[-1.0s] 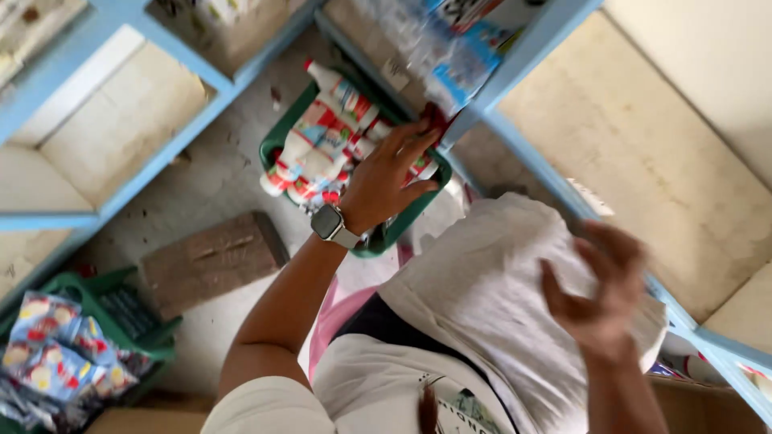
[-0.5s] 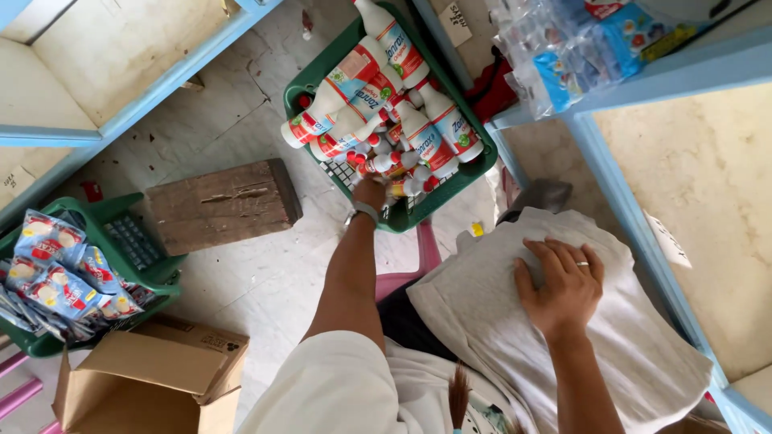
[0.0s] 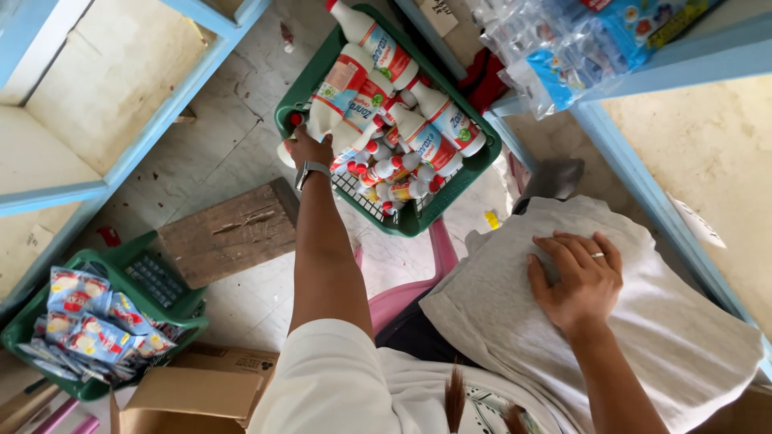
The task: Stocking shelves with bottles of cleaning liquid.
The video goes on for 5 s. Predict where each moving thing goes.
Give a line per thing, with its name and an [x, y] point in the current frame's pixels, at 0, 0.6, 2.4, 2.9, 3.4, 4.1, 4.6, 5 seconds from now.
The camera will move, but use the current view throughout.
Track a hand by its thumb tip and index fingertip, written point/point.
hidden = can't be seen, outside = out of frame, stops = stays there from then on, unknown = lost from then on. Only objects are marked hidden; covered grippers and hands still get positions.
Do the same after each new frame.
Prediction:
white Zonrox bleach bottle with red cap: [338, 90] [396, 146] hidden hidden hidden hidden hidden hidden
left hand: [332, 137]/[299, 123] [362, 178]/[365, 200] unknown

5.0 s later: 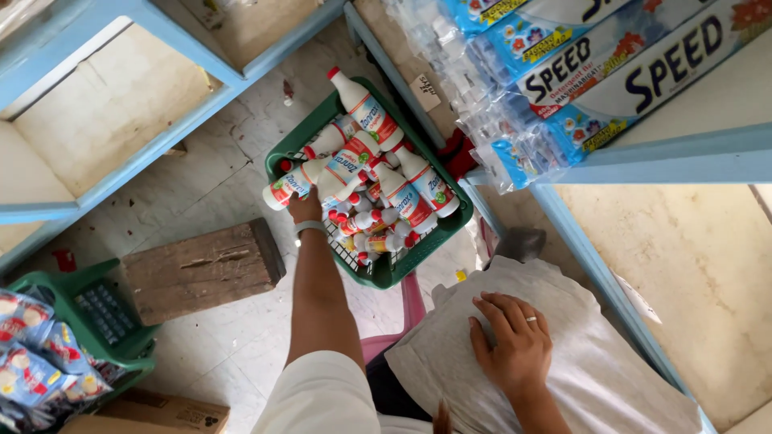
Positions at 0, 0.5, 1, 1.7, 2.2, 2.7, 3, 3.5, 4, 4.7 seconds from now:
white Zonrox bleach bottle with red cap: [345, 165] [341, 173] [509, 403] hidden hidden hidden hidden hidden hidden hidden
left hand: [317, 183]/[301, 186] [324, 194]/[321, 197] [418, 332]/[421, 305] unknown
right hand: [477, 318]/[479, 303] [473, 323]/[476, 305] [546, 426]/[590, 414] unknown

